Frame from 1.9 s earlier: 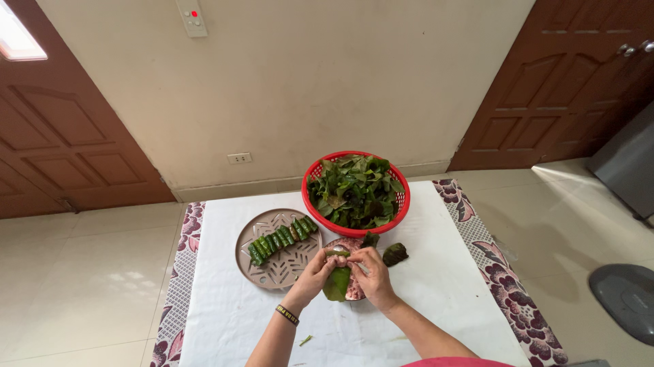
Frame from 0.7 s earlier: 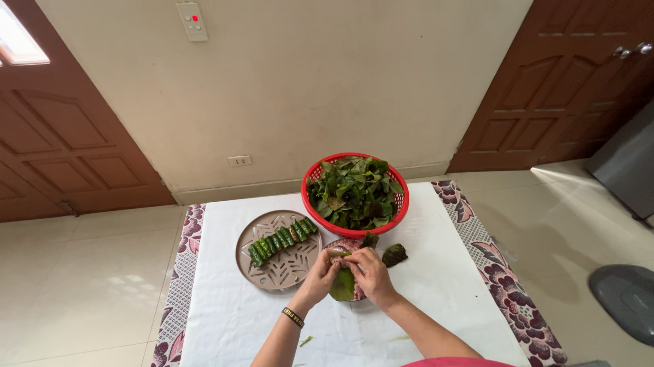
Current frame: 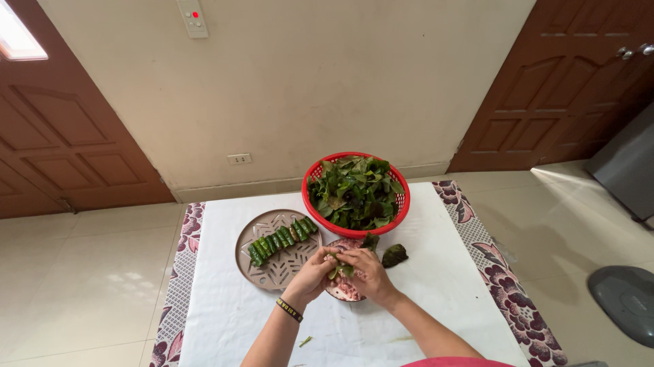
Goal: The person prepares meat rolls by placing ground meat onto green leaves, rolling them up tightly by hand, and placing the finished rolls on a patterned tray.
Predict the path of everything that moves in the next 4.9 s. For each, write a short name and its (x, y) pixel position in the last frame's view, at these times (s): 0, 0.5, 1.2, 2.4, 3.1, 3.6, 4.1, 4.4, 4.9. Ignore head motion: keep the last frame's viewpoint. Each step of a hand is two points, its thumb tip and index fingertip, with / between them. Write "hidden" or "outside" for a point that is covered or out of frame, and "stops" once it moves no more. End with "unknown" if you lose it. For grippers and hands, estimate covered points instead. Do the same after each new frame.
green leaf wrap: (340, 269) (346, 251) (346, 250) (336, 244) (316, 246) (243, 260) stops
green leaf wrap: (370, 242) (370, 242) (370, 242) (370, 242) (370, 242) (370, 242) (370, 242) (370, 242) (358, 252)
left hand: (335, 257)/(339, 251) (327, 252)/(333, 246) (341, 261)/(336, 250) (336, 250)/(332, 250) (313, 250)/(318, 251) (244, 254)/(238, 255) (243, 254)/(243, 256) (244, 257)/(245, 256) (342, 255)/(336, 253)
right hand: (351, 277)/(340, 258) (353, 256)/(347, 248) (348, 257)/(342, 251) (344, 247)/(338, 247) (323, 260)/(324, 253) (323, 278)/(316, 266) (330, 287)/(322, 277) (348, 271)/(346, 262) (362, 247)/(363, 248)

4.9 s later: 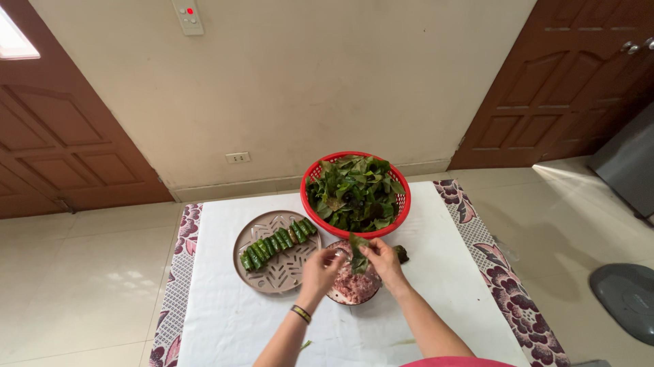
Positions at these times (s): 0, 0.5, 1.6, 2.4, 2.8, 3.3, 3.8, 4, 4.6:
green leaf wrap: (359, 255) (357, 258) (355, 262) (344, 267) (350, 268) (345, 269) (314, 268) (302, 275) (310, 282)
metal spoon: (345, 256) hidden hidden hidden hidden hidden (353, 265) (353, 264) (331, 277)
left hand: (343, 258)/(337, 255) (346, 258)/(349, 259) (345, 262)/(350, 254) (338, 256)/(342, 252) (343, 258)/(345, 251) (348, 267)/(348, 253) (311, 260)/(309, 260) (302, 268)/(300, 268) (305, 275)/(307, 271)
right hand: (363, 249)/(363, 250) (367, 254)/(370, 255) (364, 259)/(357, 253) (368, 268)/(354, 258) (355, 261)/(354, 259) (354, 252)/(354, 254) (365, 275)/(364, 257) (371, 281)/(363, 262) (346, 296)/(332, 274)

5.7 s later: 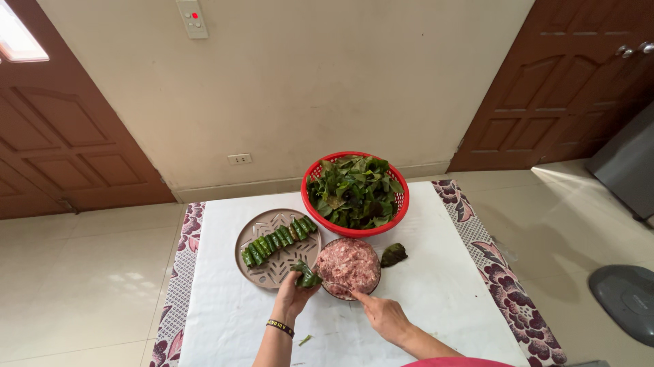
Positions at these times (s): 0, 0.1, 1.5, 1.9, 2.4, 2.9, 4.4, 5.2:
green leaf wrap: (306, 275) (307, 276) (331, 270) (335, 275) (340, 278) (343, 279) (347, 275) (344, 283)
metal spoon: (338, 285) (339, 286) (366, 263) (363, 251) (350, 247) stops
left hand: (299, 272)/(306, 268) (300, 273)/(308, 268) (333, 265)/(335, 258) (338, 264)/(341, 254) (334, 274)/(341, 248) (341, 265)/(347, 259) (346, 261)/(353, 254) (346, 268)/(354, 263)
right hand: (365, 307)/(355, 290) (366, 308)/(355, 290) (378, 282)/(368, 270) (376, 279)/(366, 262) (348, 265)/(347, 250) (349, 269)/(343, 252) (360, 261)/(359, 254) (350, 274)/(343, 260)

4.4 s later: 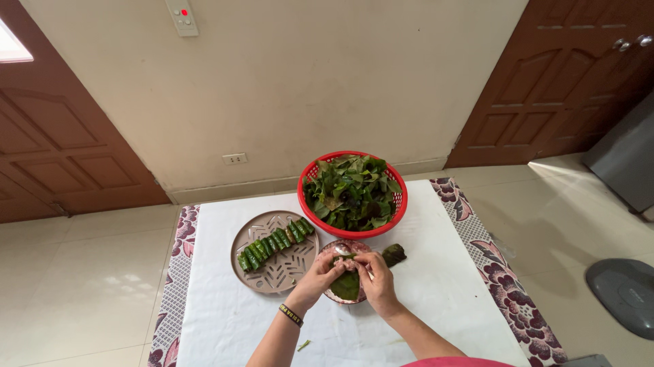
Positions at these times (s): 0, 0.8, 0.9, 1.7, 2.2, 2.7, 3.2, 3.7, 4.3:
green leaf wrap: (345, 279) (342, 288) (342, 287) (350, 262) (344, 254) (343, 256) (332, 261) (251, 253) (234, 262)
left hand: (344, 265)/(351, 257) (344, 272)/(352, 267) (343, 270)/(352, 264) (337, 262)/(343, 258) (343, 261)/(344, 255) (341, 261)/(341, 258) (333, 263)/(332, 255) (260, 257)/(259, 255) (234, 259)/(233, 259)
right hand: (358, 265)/(357, 258) (348, 278)/(341, 264) (347, 276)/(341, 261) (353, 264)/(347, 256) (350, 259)/(347, 257) (350, 259)/(349, 257) (345, 258)/(341, 256) (315, 286)/(310, 273) (322, 295)/(315, 282)

